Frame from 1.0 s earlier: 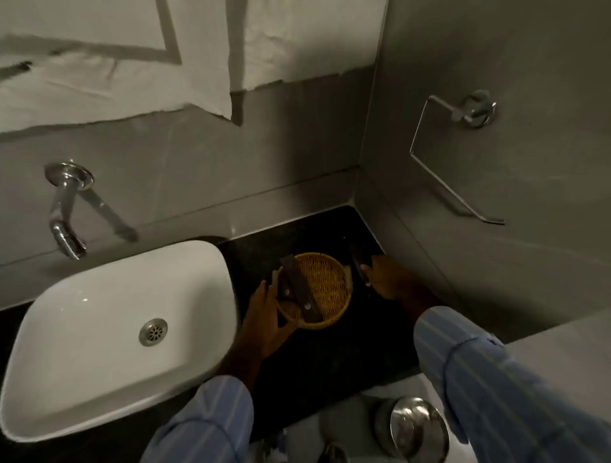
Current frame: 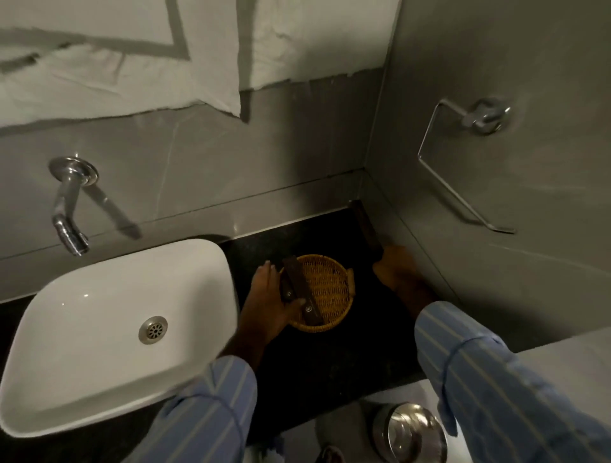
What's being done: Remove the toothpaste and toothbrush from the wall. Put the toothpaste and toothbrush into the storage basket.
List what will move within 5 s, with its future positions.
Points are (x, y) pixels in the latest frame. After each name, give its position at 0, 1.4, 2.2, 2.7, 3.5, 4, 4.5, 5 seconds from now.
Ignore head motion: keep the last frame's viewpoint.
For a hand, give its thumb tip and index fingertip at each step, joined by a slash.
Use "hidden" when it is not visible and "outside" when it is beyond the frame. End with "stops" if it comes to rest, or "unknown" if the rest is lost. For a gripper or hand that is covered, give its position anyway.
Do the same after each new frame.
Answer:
long dark brown cardboard box: (369, 236) outside outside outside outside outside (409, 166) (414, 332)
white toothbrush: hidden hidden hidden hidden outside (289, 6) (336, 164) (374, 309)
small blue and red toothpaste tube: hidden hidden hidden hidden (319, 4) (292, 50) (339, 190) (375, 330)
left hand: (305, 297)/(275, 263) outside outside outside (313, 1)/(305, 11) (289, 43)/(287, 53) (338, 198)/(340, 203) (371, 337)/(370, 332)
right hand: (377, 262)/(382, 256) (444, 56)/(448, 6) outside outside outside outside (413, 166)/(406, 175) (419, 330)/(410, 329)

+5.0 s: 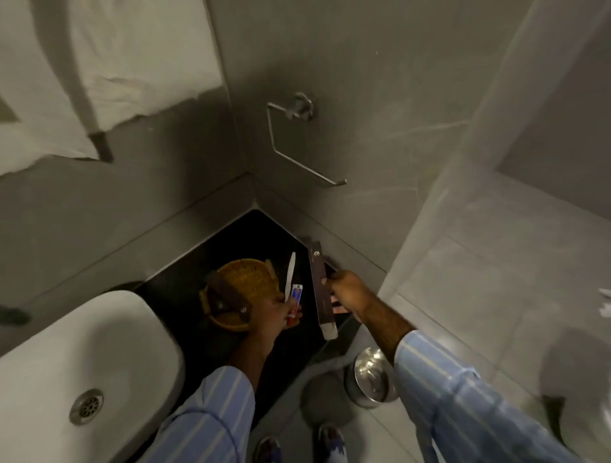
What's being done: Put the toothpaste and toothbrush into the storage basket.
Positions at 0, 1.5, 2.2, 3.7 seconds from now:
long dark brown cardboard box: (321, 285) (405, 355) hidden hidden
white toothbrush: (288, 284) hidden (285, 265) (257, 270)
small blue and red toothpaste tube: (295, 299) (362, 343) (252, 263) (244, 277)
left hand: (293, 305)/(293, 303) (361, 340)/(354, 334) (251, 264)/(247, 259) (239, 265)/(237, 261)
right hand: (324, 282)/(320, 286) (366, 323)/(365, 324) (278, 255)/(276, 254) (248, 245)/(255, 249)

